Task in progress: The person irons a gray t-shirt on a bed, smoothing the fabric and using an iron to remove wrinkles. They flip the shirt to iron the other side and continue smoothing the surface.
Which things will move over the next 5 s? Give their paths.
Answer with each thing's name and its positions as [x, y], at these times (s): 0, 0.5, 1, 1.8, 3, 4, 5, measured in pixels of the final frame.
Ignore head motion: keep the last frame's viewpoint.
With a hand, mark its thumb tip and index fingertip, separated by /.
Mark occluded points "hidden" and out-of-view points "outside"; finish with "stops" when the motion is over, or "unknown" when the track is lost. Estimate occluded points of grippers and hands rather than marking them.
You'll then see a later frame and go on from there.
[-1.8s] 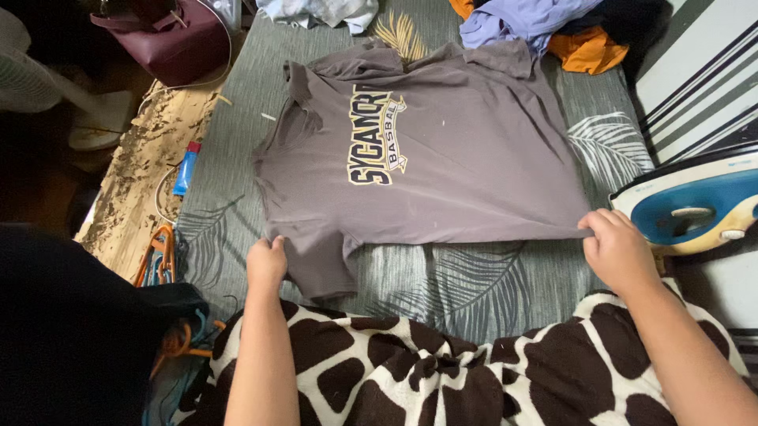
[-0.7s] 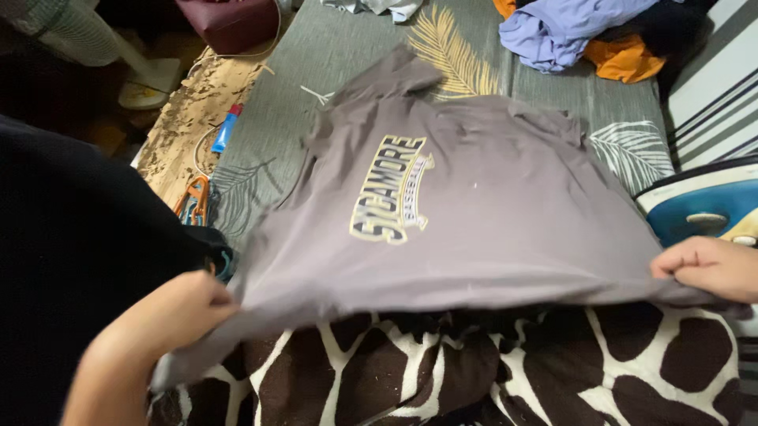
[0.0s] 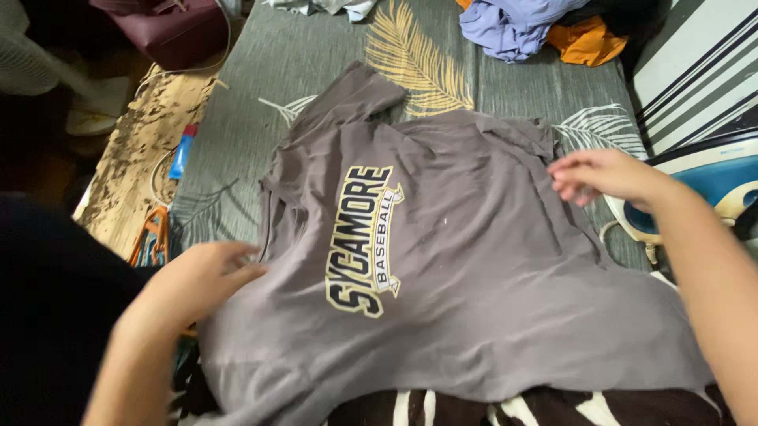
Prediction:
gray Sycamore Baseball t-shirt: [432, 254] [442, 263] [435, 244] [439, 234] [433, 238] [434, 246] [435, 262]
left hand: [267, 272]/[253, 253] [421, 147]/[415, 133] [486, 130]/[480, 102] [503, 89]/[497, 95] [311, 101]/[300, 95] [253, 201]/[250, 205] [252, 198]/[240, 214]
right hand: [565, 174]/[554, 174] [559, 142]/[578, 130] [594, 97]/[605, 86] [576, 68]/[589, 58] [392, 67]/[400, 66] [505, 147]/[509, 105] [577, 190]/[601, 187]

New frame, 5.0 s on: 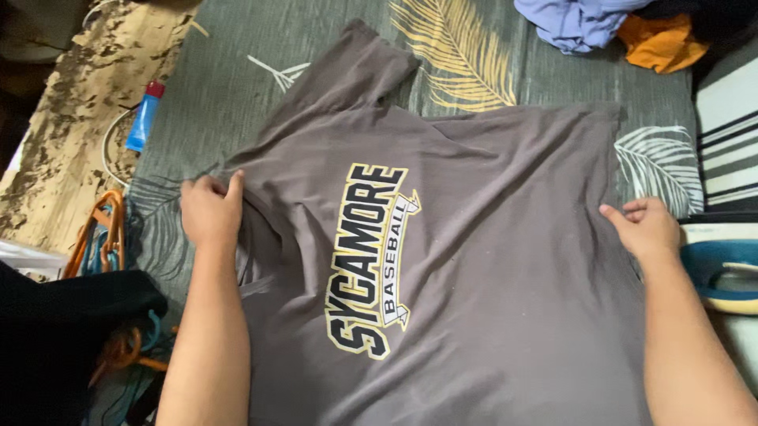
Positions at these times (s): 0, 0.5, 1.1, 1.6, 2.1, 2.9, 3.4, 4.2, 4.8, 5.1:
gray Sycamore Baseball t-shirt: [438, 266] [441, 268] [438, 276] [438, 267] [437, 267] [443, 252] [443, 245] [440, 238] [432, 234] [425, 245]
left hand: [242, 177]/[226, 193] [256, 197]/[245, 203] [242, 194]/[239, 202] [293, 259]/[272, 263] [277, 207]/[253, 206] [280, 112]/[271, 104] [260, 93]/[256, 94] [256, 77]/[254, 85] [251, 98]/[233, 99] [232, 172]/[193, 169]
right hand: [606, 211]/[632, 211] [611, 223]/[629, 223] [616, 229]/[638, 227] [619, 281]/[647, 235] [633, 203]/[651, 190] [636, 125]/[629, 112] [661, 112]/[665, 104] [682, 108]/[681, 104] [659, 145]/[665, 162] [641, 193]/[649, 185]

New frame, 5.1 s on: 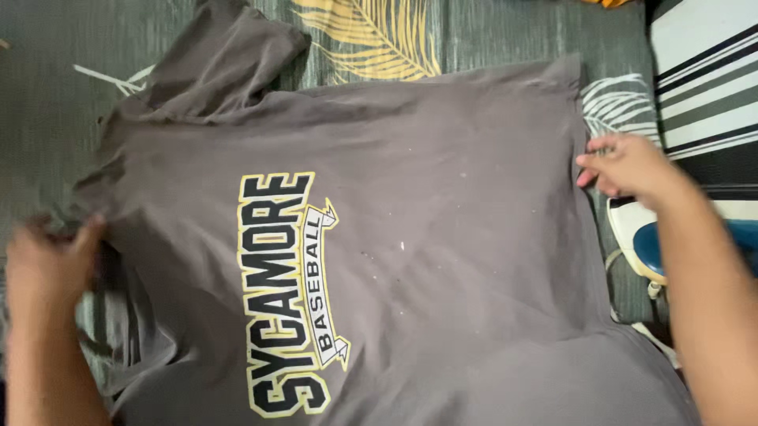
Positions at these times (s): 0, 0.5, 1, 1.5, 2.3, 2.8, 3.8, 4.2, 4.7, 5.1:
gray Sycamore Baseball t-shirt: [367, 260] [385, 276] [386, 279] [381, 285] stops
blue and white clothes iron: [646, 243] [646, 243] [646, 243] [646, 243] outside [503, 245] [402, 295] [427, 292] [444, 276] [460, 263]
left hand: [110, 229]/[55, 235] [149, 270]/[121, 270] [149, 270]/[121, 266] [323, 279]/[317, 231] [565, 342]/[568, 288] [375, 319]/[346, 243] [313, 362]/[289, 264] [313, 362]/[289, 263] [346, 340]/[315, 257] [405, 292]/[381, 247]
right hand: [581, 167]/[588, 155] [584, 186]/[600, 188] [580, 196]/[595, 184] outside outside [526, 306]/[563, 256] [379, 323]/[408, 287] [416, 335]/[418, 284] [433, 309]/[446, 265] [442, 259]/[465, 208]

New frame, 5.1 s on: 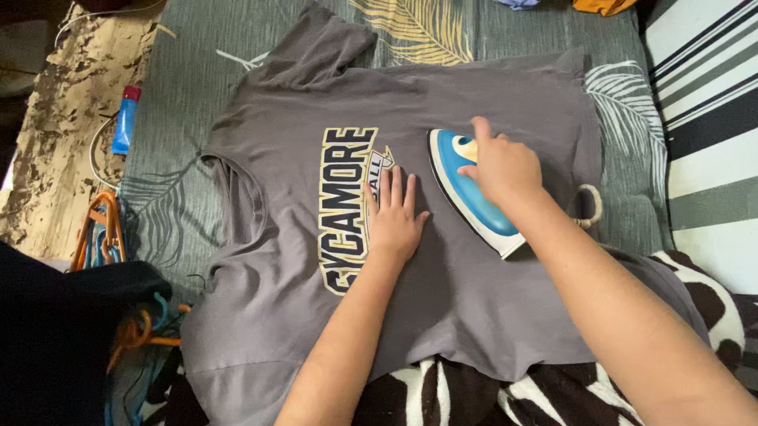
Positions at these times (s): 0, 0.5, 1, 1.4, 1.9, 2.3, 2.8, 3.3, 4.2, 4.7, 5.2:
blue and white clothes iron: [476, 189] [472, 198] [483, 213] [476, 168] [490, 185] [521, 179] [527, 137] [561, 184] [601, 172] [601, 115] [533, 96]
left hand: [429, 213]/[410, 173] [422, 210]/[415, 176] [422, 210]/[417, 177] [423, 209]/[416, 175] [425, 208]/[419, 176] [432, 206]/[422, 169] [451, 193]/[445, 154] stops
right hand: [460, 171]/[479, 128] [454, 168]/[464, 148] [464, 189]/[485, 166] [461, 145]/[485, 111] [491, 170]/[497, 134] [526, 161]/[532, 132] [533, 116]/[533, 90] [564, 170]/[564, 137] [611, 164]/[614, 130] [612, 96]/[621, 66] [550, 112]/[529, 74]

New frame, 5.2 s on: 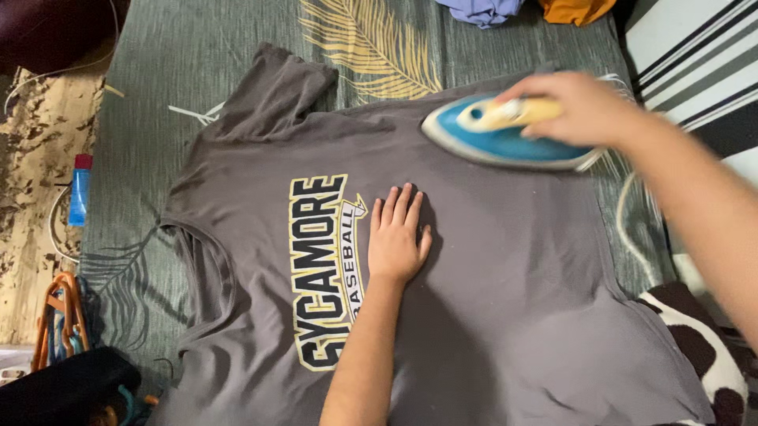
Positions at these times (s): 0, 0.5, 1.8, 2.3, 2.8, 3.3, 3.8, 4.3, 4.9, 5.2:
blue and white clothes iron: [507, 130] [438, 139] [497, 226] [461, 150] [519, 214] [506, 156] [526, 181] [550, 145] [608, 178] [605, 186]
left hand: [429, 227]/[418, 191] [427, 224]/[417, 193] [426, 226]/[416, 191] [425, 224]/[416, 190] [422, 223]/[414, 189] [422, 223]/[413, 190] [422, 224]/[414, 189] [422, 222]/[413, 188] [426, 226]/[416, 192] [386, 232]/[370, 194]
right hand: [527, 141]/[501, 103] [446, 119]/[428, 94] [488, 206]/[504, 184] [453, 114]/[456, 98] [514, 189]/[508, 158] [503, 126]/[505, 99] [527, 155]/[524, 126] [553, 110]/[555, 87] [617, 146]/[626, 116] [596, 175]/[605, 132]

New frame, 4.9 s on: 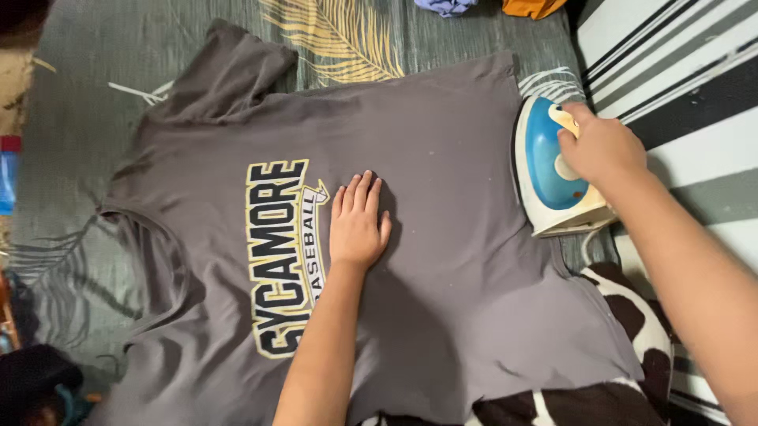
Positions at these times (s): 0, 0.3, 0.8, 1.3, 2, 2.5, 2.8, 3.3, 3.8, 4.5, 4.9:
gray Sycamore Baseball t-shirt: [355, 248] [355, 248] [365, 252] [348, 262] [350, 262] [345, 264] [346, 264] [350, 263] [354, 262] [344, 237] [336, 230]
blue and white clothes iron: [557, 166] [551, 169] [263, 269] [224, 271] [216, 291] [199, 282] [192, 272] [177, 278] [183, 271] [227, 212] [184, 175]
left hand: [386, 213]/[376, 179] [346, 220]/[330, 181] [157, 285]/[118, 288] [167, 301]/[150, 305] [116, 293]/[120, 297] [116, 298]/[117, 308] [128, 289]/[120, 302] [108, 292]/[110, 298] [108, 291]/[108, 296] [127, 226]/[116, 206] [129, 202]/[113, 197]
right hand: [564, 135]/[572, 107] [543, 159]/[551, 118] [260, 283]/[235, 256] [214, 272]/[197, 242] [218, 300]/[203, 268] [192, 297]/[188, 258] [172, 281]/[176, 238] [174, 293]/[174, 253] [172, 284]/[189, 242] [206, 210]/[230, 176] [161, 169]/[181, 138]

